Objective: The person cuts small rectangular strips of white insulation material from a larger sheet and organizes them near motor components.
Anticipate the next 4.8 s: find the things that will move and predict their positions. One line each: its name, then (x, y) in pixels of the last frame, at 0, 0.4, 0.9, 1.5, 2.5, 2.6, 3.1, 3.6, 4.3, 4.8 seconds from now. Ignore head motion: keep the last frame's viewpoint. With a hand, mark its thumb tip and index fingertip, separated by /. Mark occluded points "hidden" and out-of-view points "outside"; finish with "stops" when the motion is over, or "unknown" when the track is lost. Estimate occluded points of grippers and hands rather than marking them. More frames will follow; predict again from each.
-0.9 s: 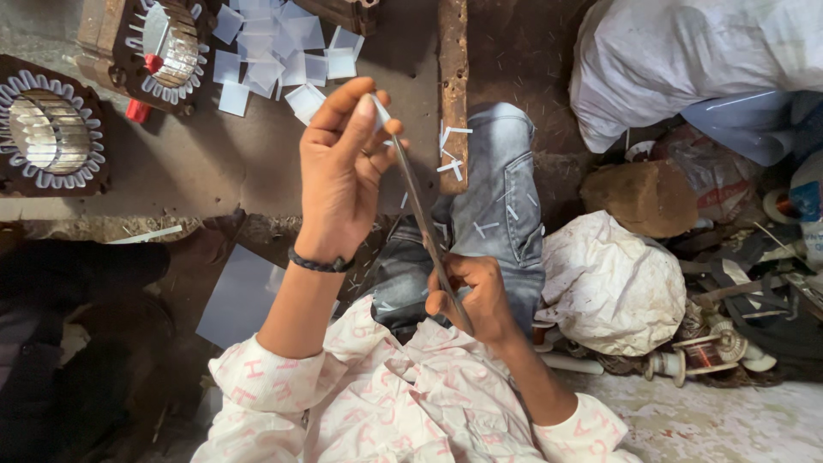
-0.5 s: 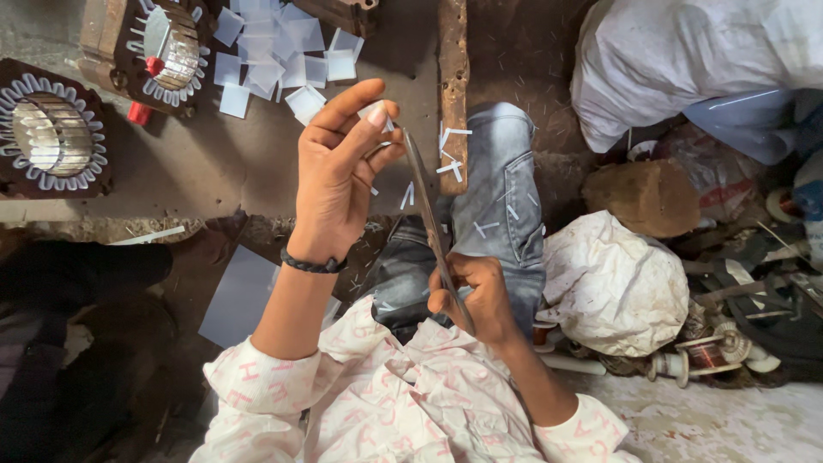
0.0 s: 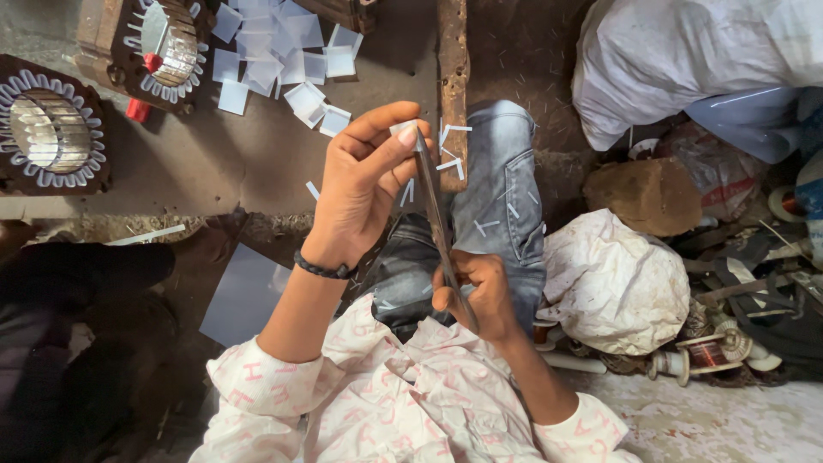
long metal scissors: (440, 239) (436, 238) (448, 228) (443, 231) (440, 233) (440, 233) (440, 230) (448, 227) stops
small white insulation piece: (404, 130) (398, 138) (393, 119) (406, 122) (408, 131) (409, 132) (399, 129) (256, 64) stops
left hand: (407, 136)/(412, 111) (406, 143)/(411, 121) (395, 125)/(383, 92) (411, 135)/(405, 105) (415, 143)/(410, 115) (415, 144)/(411, 116) (402, 138)/(394, 108) (268, 78)/(259, 50) (313, 108)/(313, 91) (324, 108)/(324, 91)
right hand: (433, 303)/(441, 290) (427, 286)/(435, 295) (435, 286)/(446, 280) (413, 276)/(445, 272) (420, 272)/(436, 274) (423, 272)/(431, 271) (437, 270)/(428, 269) (441, 265)/(443, 271) stops

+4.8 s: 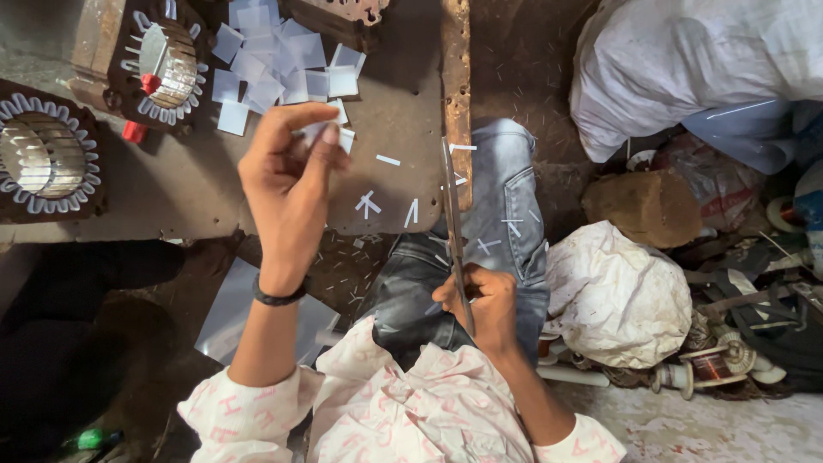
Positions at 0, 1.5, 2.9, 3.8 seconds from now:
small white insulation piece: (316, 131) (417, 148) (409, 142) (408, 131)
left hand: (331, 132)/(331, 116) (424, 153)/(429, 128) (412, 149)/(415, 122) (412, 140)/(406, 107)
right hand: (441, 287)/(446, 292) (435, 313)/(442, 306) (433, 319)/(446, 305) (431, 299)/(452, 290)

